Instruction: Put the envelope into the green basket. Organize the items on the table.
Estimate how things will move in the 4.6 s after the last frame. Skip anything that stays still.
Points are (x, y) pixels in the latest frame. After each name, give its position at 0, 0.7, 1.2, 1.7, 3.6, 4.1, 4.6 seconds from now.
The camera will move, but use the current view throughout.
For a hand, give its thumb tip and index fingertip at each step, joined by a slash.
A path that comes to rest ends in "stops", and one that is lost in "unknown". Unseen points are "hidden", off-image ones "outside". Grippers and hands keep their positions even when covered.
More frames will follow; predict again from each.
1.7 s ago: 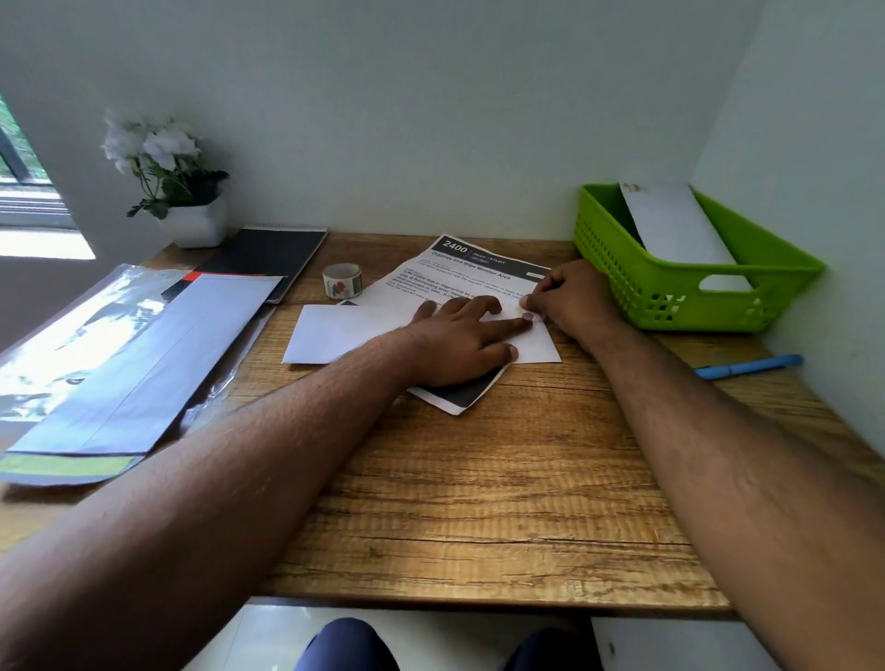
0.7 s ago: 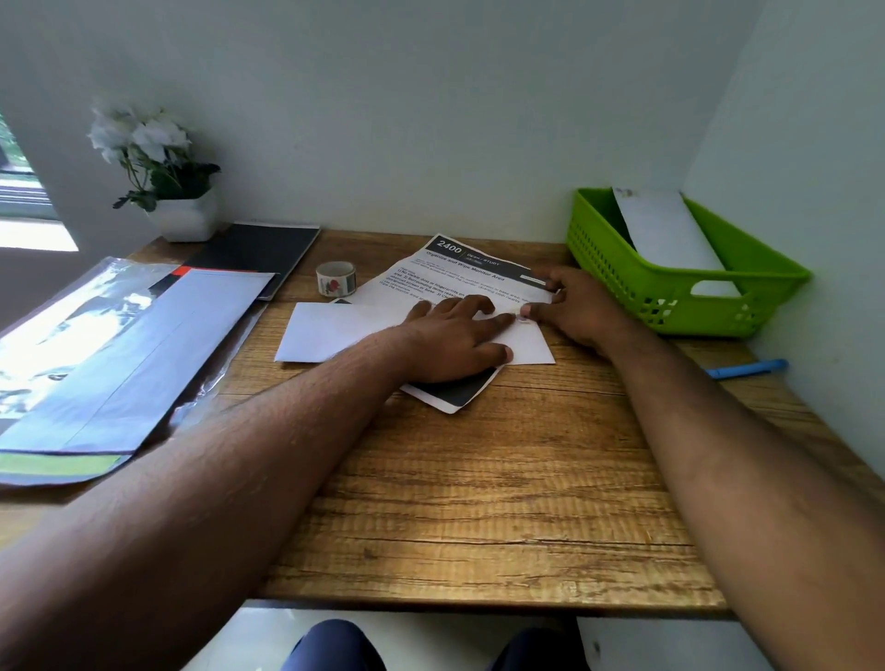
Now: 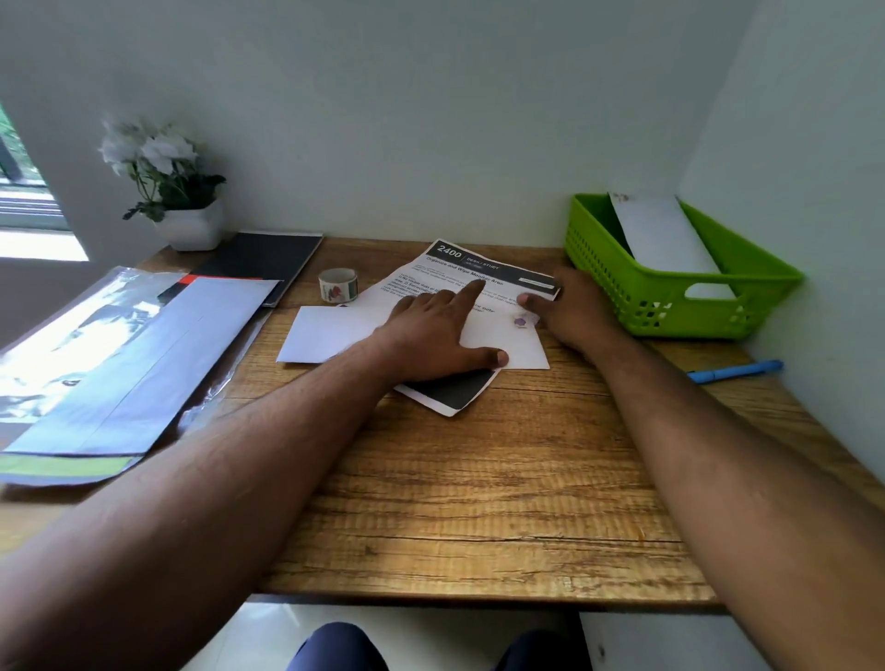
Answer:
white envelope with small stamp: (409, 336) (410, 321) (484, 229) (612, 183) (664, 229) (663, 238) (663, 238)
printed paper sheet: (440, 302) (440, 302) (440, 302) (440, 302) (440, 302) (440, 302) (454, 357)
left hand: (504, 350)/(482, 276) (457, 318)/(449, 267) (514, 158)/(506, 146) (567, 126)/(570, 109) (669, 214)/(646, 210) (476, 277)/(509, 240) (422, 301)/(429, 293)
right hand: (518, 300)/(530, 274) (547, 290)/(541, 291) (652, 188)/(637, 176) (751, 178)/(731, 156) (717, 229)/(705, 254) (551, 256)/(540, 266) (510, 338)/(502, 323)

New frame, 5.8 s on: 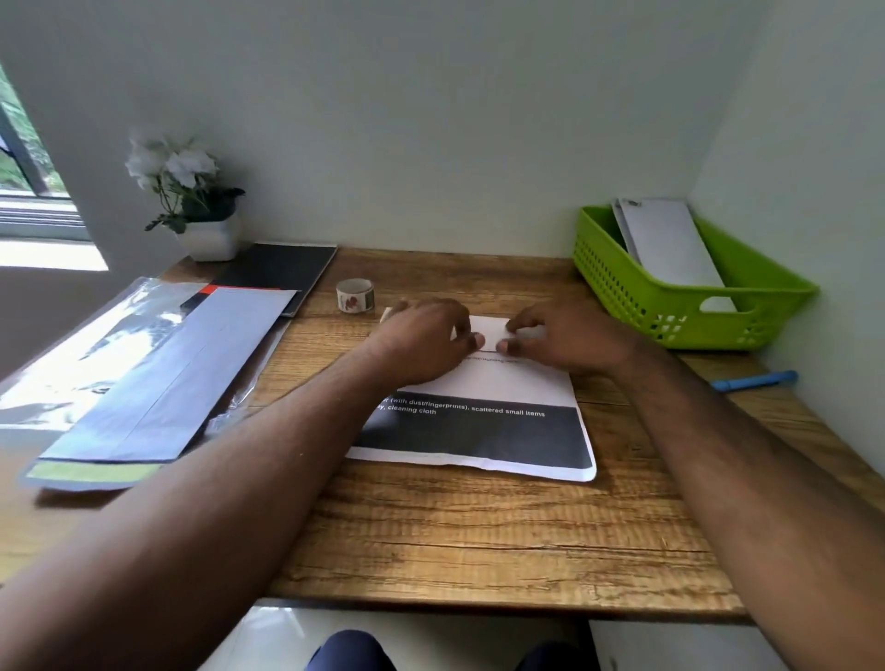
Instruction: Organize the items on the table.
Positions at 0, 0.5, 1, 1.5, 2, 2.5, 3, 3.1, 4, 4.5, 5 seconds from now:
printed paper sheet: (477, 385) (483, 384) (482, 387) (490, 379) (490, 358) (487, 361) (487, 358) (486, 358) (487, 315) (491, 336) (486, 334)
left hand: (484, 332)/(466, 333) (476, 335)/(469, 314) (430, 325)/(433, 326) (440, 304)/(449, 285) (468, 340)/(460, 333) (482, 339)/(477, 307) (445, 338)/(439, 308) (418, 337)/(410, 315) (436, 296)/(440, 280) (479, 330)/(473, 325) (482, 332)/(475, 303)
right hand: (495, 341)/(504, 323) (509, 329)/(496, 320) (521, 328)/(517, 323) (521, 315)/(527, 300) (526, 340)/(517, 344) (488, 340)/(484, 313) (526, 329)/(518, 308) (529, 327)/(520, 308) (536, 300)/(530, 289) (499, 334)/(503, 331) (488, 335)/(485, 308)

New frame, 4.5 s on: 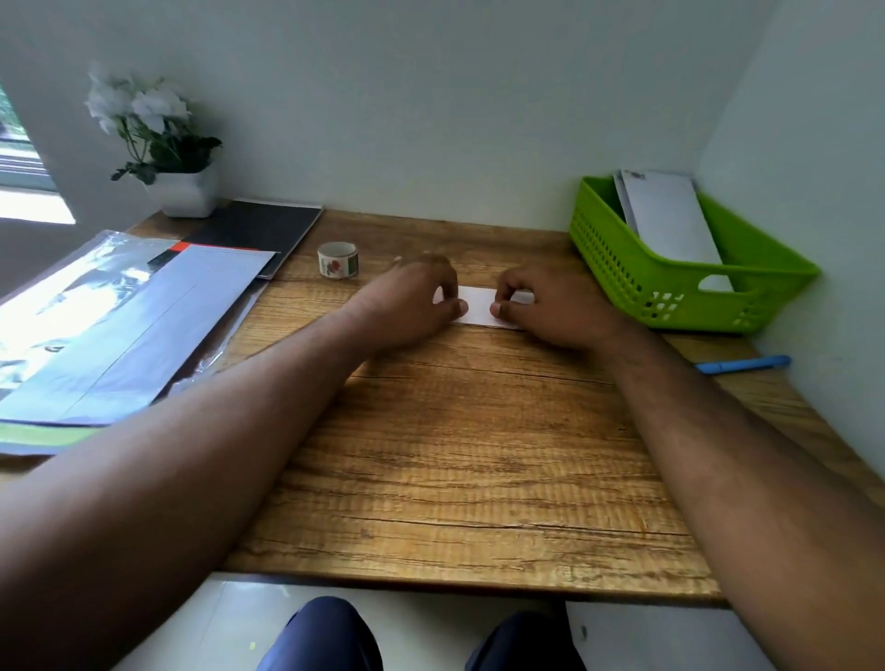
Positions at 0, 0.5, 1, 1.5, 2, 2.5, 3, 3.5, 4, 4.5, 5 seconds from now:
printed paper sheet: (477, 306) (473, 304) (463, 306) (465, 306) (460, 303) (444, 303) (447, 308) (403, 287) stops
white envelope with yellow flap strip: (145, 332) (145, 332) (145, 332) (145, 332) (145, 332) (145, 332) (87, 342) (295, 208) (321, 212) (344, 217) (361, 226)
left hand: (467, 301)/(461, 296) (470, 304)/(465, 273) (426, 305)/(413, 276) (443, 303)/(444, 277) (442, 307)/(448, 276) (396, 265)/(416, 231) (282, 296)/(228, 270) (201, 115)/(265, 168) (320, 144)/(379, 198) (354, 146)/(355, 201) (356, 151)/(326, 200)
right hand: (487, 306)/(491, 304) (476, 308)/(475, 279) (517, 295)/(516, 289) (476, 314)/(459, 290) (460, 304)/(449, 283) (454, 302)/(449, 269) (419, 332)/(405, 292) (368, 351)/(372, 227) (426, 282)/(392, 245) (461, 258)/(442, 225) (477, 258)/(465, 216)

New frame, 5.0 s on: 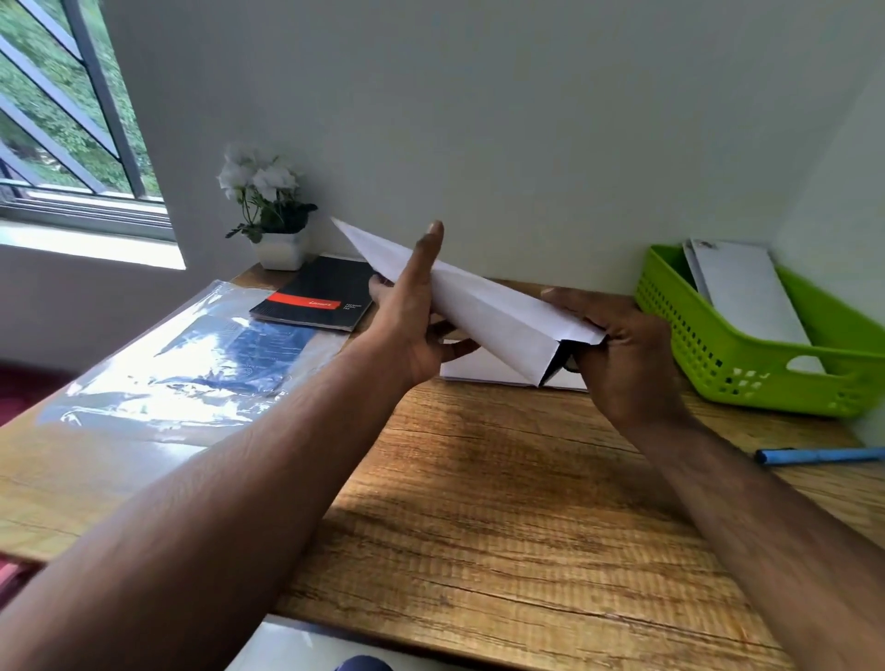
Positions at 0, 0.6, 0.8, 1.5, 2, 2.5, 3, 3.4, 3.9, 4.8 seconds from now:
printed paper sheet: (519, 371) (519, 371) (519, 371) (519, 371) (519, 371) (561, 376) (570, 272) (518, 328) (516, 312) (480, 352)
white envelope with yellow flap strip: (463, 302) (429, 273) (426, 273) (456, 267) (471, 274) (434, 281) (370, 254) (353, 249) (347, 249) (385, 265)
left hand: (449, 228)/(411, 264) (369, 214)/(426, 229) (381, 200)/(417, 226) (460, 233)/(466, 252) (481, 250)/(468, 248) (382, 235)/(449, 259) (320, 231)/(389, 233) (301, 233)/(384, 234) (318, 236)/(392, 236) (349, 240)/(426, 251)
right hand: (558, 328)/(547, 288) (543, 314)/(564, 295) (545, 296)/(553, 282) (513, 342)/(517, 279) (525, 320)/(530, 285) (549, 384)/(567, 330) (588, 306)/(573, 280) (556, 341)/(522, 324) (558, 327)/(545, 319) (523, 425)/(505, 272)

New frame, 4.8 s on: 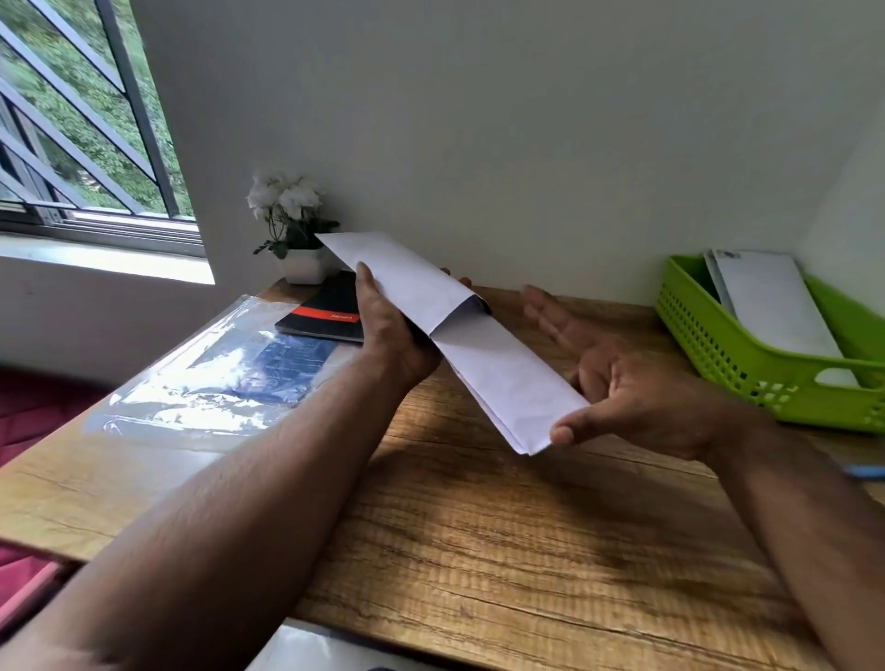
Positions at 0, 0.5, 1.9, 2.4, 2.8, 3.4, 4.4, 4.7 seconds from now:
white envelope with yellow flap strip: (405, 281) (555, 304) (536, 373) (539, 371) (558, 361) (563, 319) (547, 393) (511, 395)
left hand: (370, 256)/(445, 265) (524, 301)/(562, 328) (497, 407)/(507, 408) (514, 408)/(518, 395) (518, 374)/(534, 361) (503, 309)/(512, 274) (533, 376)/(541, 353) (566, 379)/(571, 348)
right hand: (541, 438)/(522, 287) (586, 368)/(557, 310) (552, 418)/(547, 409) (559, 425)/(555, 407) (554, 391)/(554, 393) (597, 326)/(594, 287) (589, 370)/(578, 349) (572, 388)/(563, 366)

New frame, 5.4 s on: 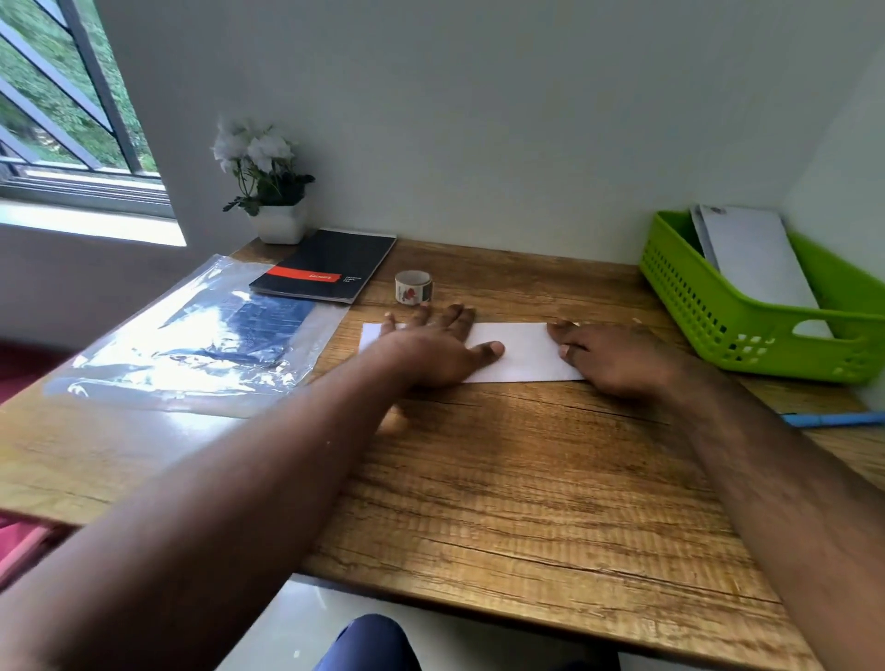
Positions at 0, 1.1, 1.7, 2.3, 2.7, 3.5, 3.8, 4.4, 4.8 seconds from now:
white envelope with yellow flap strip: (491, 351) (523, 347) stops
roll of stamps: (413, 288) (416, 282) (527, 272) (541, 293) (535, 296) (439, 276) (436, 286) stops
pink stamp: hidden hidden (528, 272) (542, 300) (539, 302) (551, 307) (594, 308) (601, 327) (600, 340)
left hand: (500, 341)/(472, 301) (450, 274)/(450, 257) (517, 308)/(509, 298) (531, 325)/(531, 308) (529, 326)/(524, 309) (436, 288)/(436, 275) (441, 277)/(443, 242) (586, 359)/(571, 351) (584, 356)/(602, 320)
right hand: (561, 340)/(548, 321) (527, 347)/(536, 310) (545, 297)/(559, 247) (550, 294)/(549, 268) (555, 291)/(552, 277) (565, 289)/(560, 282) (604, 291)/(598, 281) (607, 314)/(606, 311) (602, 322)/(599, 325)

